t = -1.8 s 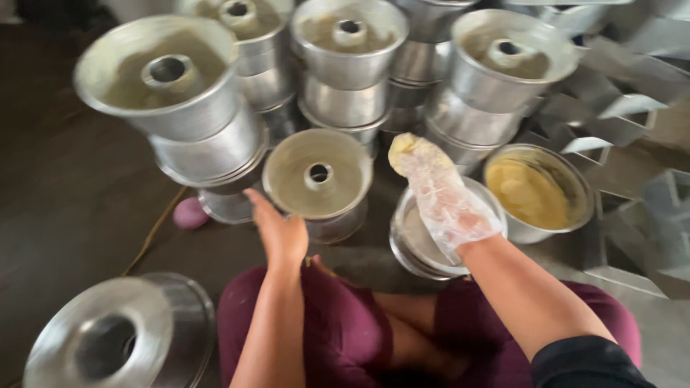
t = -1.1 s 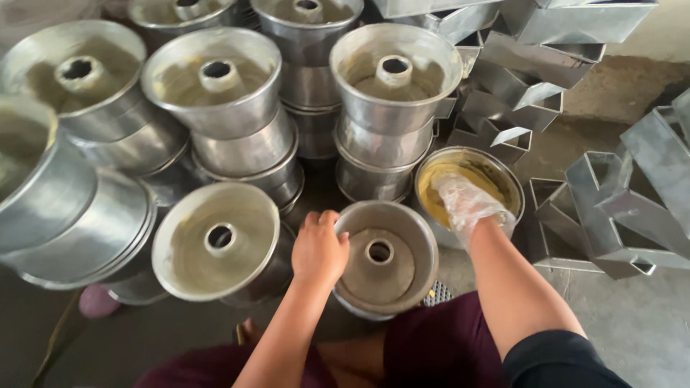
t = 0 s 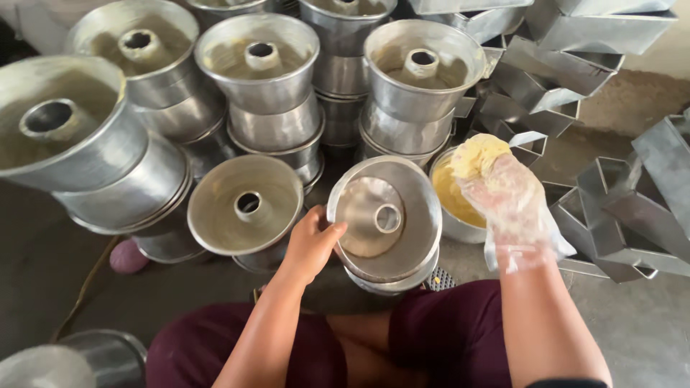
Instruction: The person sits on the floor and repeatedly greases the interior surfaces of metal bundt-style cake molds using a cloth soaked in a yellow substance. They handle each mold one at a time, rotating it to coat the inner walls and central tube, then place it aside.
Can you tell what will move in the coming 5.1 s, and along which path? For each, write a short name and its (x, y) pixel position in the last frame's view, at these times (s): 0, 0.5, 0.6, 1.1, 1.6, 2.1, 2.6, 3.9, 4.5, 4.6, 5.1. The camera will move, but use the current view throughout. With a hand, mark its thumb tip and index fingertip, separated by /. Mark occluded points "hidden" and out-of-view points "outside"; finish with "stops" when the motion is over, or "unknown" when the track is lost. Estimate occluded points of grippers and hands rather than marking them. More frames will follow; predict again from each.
metal bundt cake mold: (385, 219) (382, 238) (366, 240) (395, 252) (355, 248) (383, 243) (407, 217) (397, 234) (373, 236) (386, 237) (375, 241)
yellow-soaked greasing cloth: (478, 156) hidden hidden hidden hidden hidden hidden hidden hidden hidden (373, 262)
left hand: (343, 225)/(338, 217) (316, 242)/(330, 230) (306, 222)/(334, 231) (385, 303)/(365, 253) (336, 241)/(349, 232) (342, 241)/(355, 233) (391, 271)/(384, 227) (385, 281)/(376, 239) (362, 244)/(365, 230) (374, 260)/(373, 234) (329, 226)/(353, 224)
right hand: (482, 155)/(479, 134) (372, 247)/(362, 221) (348, 256)/(341, 235) (398, 197)/(371, 201) (345, 248)/(336, 238) (385, 216)/(373, 215) (413, 188)/(395, 184) (381, 217)/(375, 207) (356, 240)/(355, 222) (377, 228)/(368, 215) (366, 240)/(356, 222)

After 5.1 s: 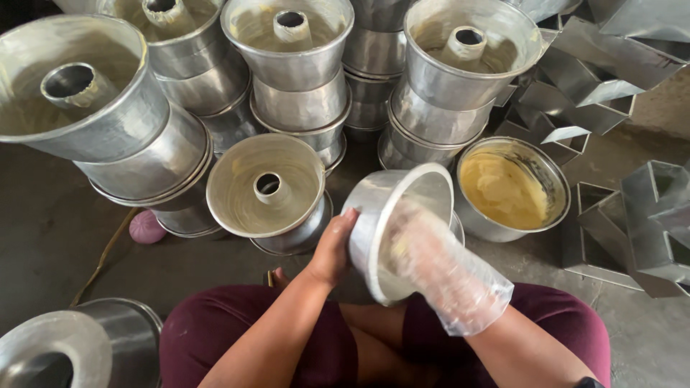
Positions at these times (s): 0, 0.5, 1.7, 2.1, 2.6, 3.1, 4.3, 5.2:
metal bundt cake mold: (397, 231) (377, 202) (363, 190) (355, 148) (360, 164) (351, 177) (366, 187) (353, 188)
yellow-soaked greasing cloth: (397, 253) (409, 229) (481, 195) (487, 191) (402, 221) (315, 241) (336, 231) (328, 254)
left hand: (350, 212)/(375, 211) (313, 194)/(340, 178) (273, 182)/(320, 163) (265, 178)/(310, 157) (273, 177)/(313, 158) (258, 176)/(304, 159) (282, 186)/(316, 169) (281, 185)/(316, 166)
right hand: (392, 231)/(380, 209) (397, 236)/(402, 209) (475, 199)/(481, 191) (482, 186)/(486, 179) (433, 212)/(402, 199) (338, 235)/(321, 218) (353, 244)/(341, 217) (337, 245)/(318, 217)

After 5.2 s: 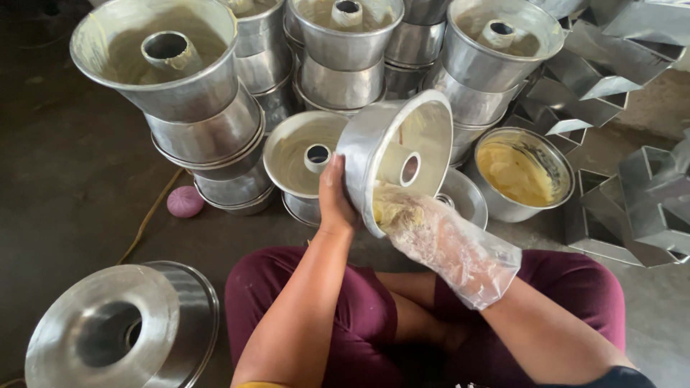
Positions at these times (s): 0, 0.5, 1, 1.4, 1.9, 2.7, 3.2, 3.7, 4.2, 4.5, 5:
metal bundt cake mold: (395, 161) (399, 161) (391, 162) (381, 155) (393, 150) (415, 200) (424, 207) (409, 170) (400, 156) (382, 147) (404, 171)
yellow-soaked greasing cloth: (387, 209) (392, 202) (415, 129) (379, 205) (404, 118) (421, 160) (423, 167) (419, 207) (514, 116) (568, 134) (403, 160)
left hand: (332, 155)/(358, 142) (339, 167)/(363, 153) (329, 142)/(355, 135) (311, 158)/(336, 143) (333, 178)/(357, 153) (360, 151)/(393, 164) (379, 160)/(408, 169) (357, 169)/(379, 159) (337, 162)/(369, 155) (320, 142)/(359, 132) (335, 161)/(365, 150)
right hand: (398, 199)/(376, 178) (400, 207)/(376, 182) (433, 148)/(423, 129) (391, 226)/(369, 198) (404, 166)/(388, 131) (443, 189)/(432, 167) (440, 195)/(430, 176) (420, 223)/(390, 212) (576, 111)/(528, 91) (649, 120)/(595, 95) (401, 178)/(402, 161)

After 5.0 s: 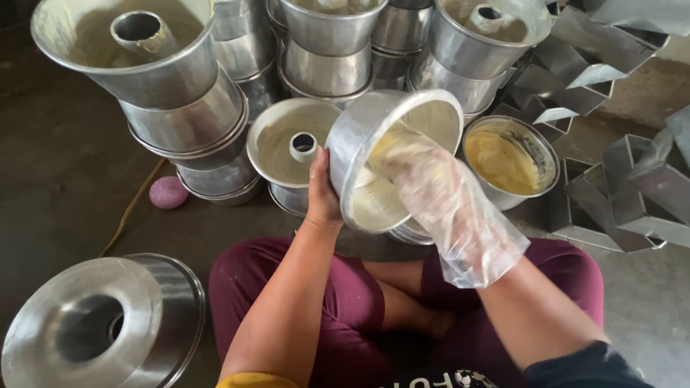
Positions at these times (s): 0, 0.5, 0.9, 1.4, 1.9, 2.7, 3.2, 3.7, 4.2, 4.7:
metal bundt cake mold: (390, 160) (400, 161) (392, 152) (394, 161) (386, 149) (393, 161) (379, 110) (300, 126) stops
yellow-soaked greasing cloth: (388, 149) (416, 130) (397, 189) (410, 126) (360, 178) (407, 201) (450, 130) (451, 147) (450, 146) (465, 144)
left hand: (320, 150)/(351, 138) (328, 145)/(358, 136) (318, 138)/(352, 129) (325, 138)/(359, 132) (306, 146)/(334, 134) (346, 156)/(364, 152) (383, 169)/(345, 130) (326, 149)/(301, 124) (324, 149)/(299, 122) (377, 146)/(371, 119)
right hand: (386, 167)/(388, 149) (437, 144)/(421, 127) (410, 193)/(390, 189) (441, 115)/(416, 118) (374, 187)/(348, 185) (405, 170)/(383, 166) (468, 128)/(448, 111) (476, 146)/(458, 134) (455, 186)/(435, 148) (459, 165)/(453, 134)

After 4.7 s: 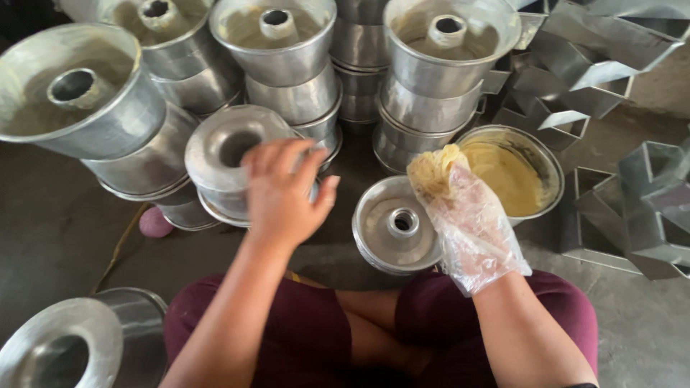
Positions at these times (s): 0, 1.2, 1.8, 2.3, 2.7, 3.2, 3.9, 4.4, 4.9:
metal bundt cake mold: (401, 223) (401, 223) (410, 217) (399, 199) (390, 218) (352, 212) (343, 223) (340, 220) (343, 226)
yellow-soaked greasing cloth: (436, 170) (468, 179) (489, 153) (449, 168) (423, 219) (360, 239) (343, 257) (355, 254) (392, 208)
left hand: (333, 180)/(322, 153) (403, 189)/(395, 177) (367, 192)/(360, 184) (363, 210)/(344, 197) (393, 252)/(365, 206) (334, 208)/(347, 204) (312, 206)/(330, 214) (310, 200)/(332, 205) (312, 192)/(338, 186)
right hand: (429, 194)/(424, 158) (470, 167)/(467, 158) (504, 137)/(501, 126) (477, 172)/(461, 157) (421, 186)/(405, 170) (347, 240)/(336, 224) (352, 277)/(334, 258) (368, 265)/(357, 242) (374, 238)/(372, 218)

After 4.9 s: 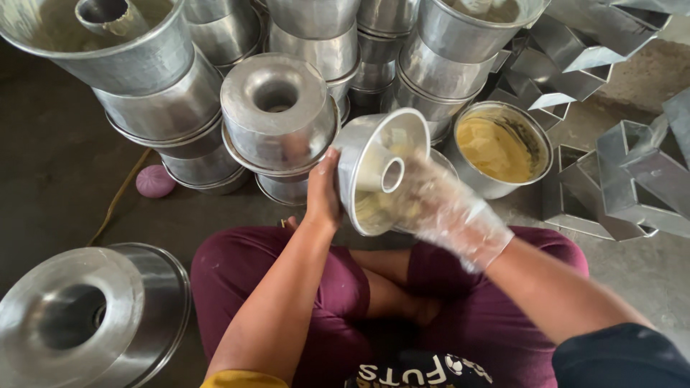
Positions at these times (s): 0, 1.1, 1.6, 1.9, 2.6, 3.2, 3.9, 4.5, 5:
metal bundt cake mold: (379, 171) (392, 181) (392, 177) (391, 175) (390, 169) (392, 166) (383, 169) (372, 160) (404, 168)
yellow-soaked greasing cloth: (408, 167) (407, 159) (362, 184) (365, 211) (369, 210) (373, 210) (393, 212) (384, 205) (395, 179)
left hand: (329, 150)/(352, 148) (345, 164)/(369, 163) (332, 159)/(366, 159) (325, 154)/(355, 149) (327, 161)/(352, 152) (320, 147)/(352, 145) (336, 158)/(356, 156) (345, 158)/(353, 153) (397, 185)/(388, 160)
right hand: (390, 195)/(387, 177) (413, 180)/(402, 160) (357, 213)/(343, 188) (389, 240)/(368, 222) (377, 237)/(356, 221) (386, 230)/(368, 216) (381, 209)/(369, 202) (378, 202)/(370, 191) (404, 173)/(392, 153)

